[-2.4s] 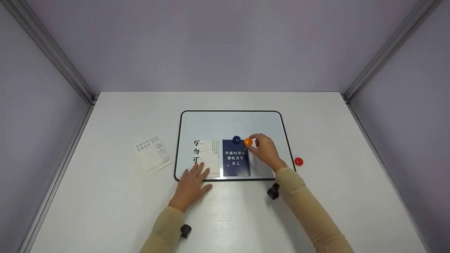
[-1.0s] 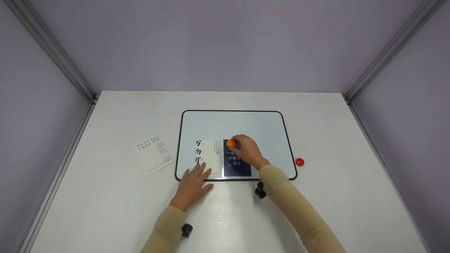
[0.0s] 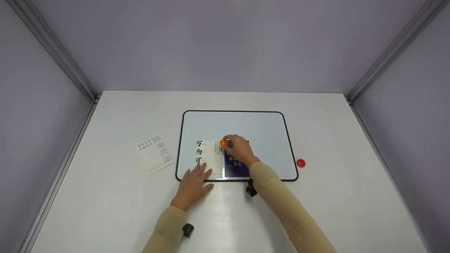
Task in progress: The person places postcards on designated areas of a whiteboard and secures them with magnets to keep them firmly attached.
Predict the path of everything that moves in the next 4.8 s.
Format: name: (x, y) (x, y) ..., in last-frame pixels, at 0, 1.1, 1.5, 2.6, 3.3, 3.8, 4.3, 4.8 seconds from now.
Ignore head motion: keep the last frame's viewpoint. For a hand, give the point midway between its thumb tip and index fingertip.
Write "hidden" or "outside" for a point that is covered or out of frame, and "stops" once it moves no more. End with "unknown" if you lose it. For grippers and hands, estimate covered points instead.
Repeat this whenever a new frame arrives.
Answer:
orange round magnet: (224, 143) (217, 139) (212, 142) stops
right hand: (224, 142) (217, 138) (213, 140) (210, 138) (210, 138) (209, 139) (209, 141) (209, 144)

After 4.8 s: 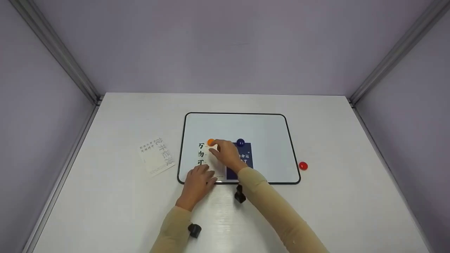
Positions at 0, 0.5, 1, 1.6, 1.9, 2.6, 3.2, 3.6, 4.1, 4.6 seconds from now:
left hand: (216, 174) (214, 170) (208, 164) (201, 164) (197, 163) (188, 162) (180, 162) (176, 163) (167, 163) (155, 163)
right hand: (211, 146) (214, 147) (221, 151) (233, 156) (240, 156) (256, 159) (264, 162) (274, 163) (286, 164) (292, 166)

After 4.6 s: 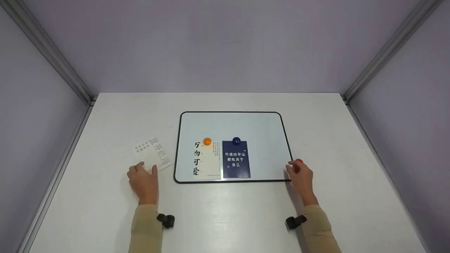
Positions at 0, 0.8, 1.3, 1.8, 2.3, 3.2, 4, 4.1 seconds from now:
white postcard with outlined characters: (153, 155) (151, 155) (150, 153) (150, 150) (151, 150) (170, 146) (199, 146) (203, 146)
left hand: (151, 163) (148, 168) (148, 166) (148, 163) (149, 160) (167, 156) (195, 156) (197, 156)
right hand: (287, 163) (287, 163) (286, 163) (285, 163) (285, 167) (282, 176) (280, 179) (280, 179)

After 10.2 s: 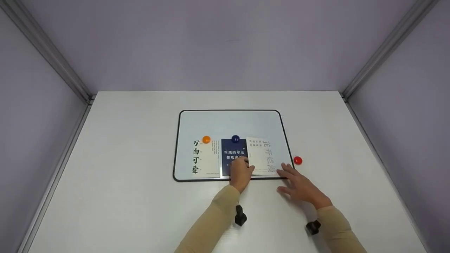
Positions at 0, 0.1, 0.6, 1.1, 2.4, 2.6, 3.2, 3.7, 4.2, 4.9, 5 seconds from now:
left hand: (252, 162) (252, 162) (254, 162) (253, 161) (263, 172) (264, 176) (263, 179) stops

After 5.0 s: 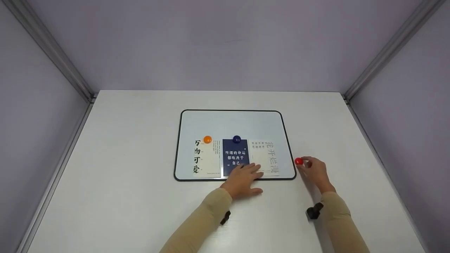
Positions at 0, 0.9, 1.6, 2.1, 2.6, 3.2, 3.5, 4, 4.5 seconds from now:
red round magnet: (299, 161) (298, 157) (293, 154) (286, 151) (280, 146) (272, 142) (270, 141) (265, 138) (263, 136)
right hand: (299, 161) (297, 157) (293, 153) (285, 151) (279, 147) (271, 143) (270, 141) (265, 138) (264, 136)

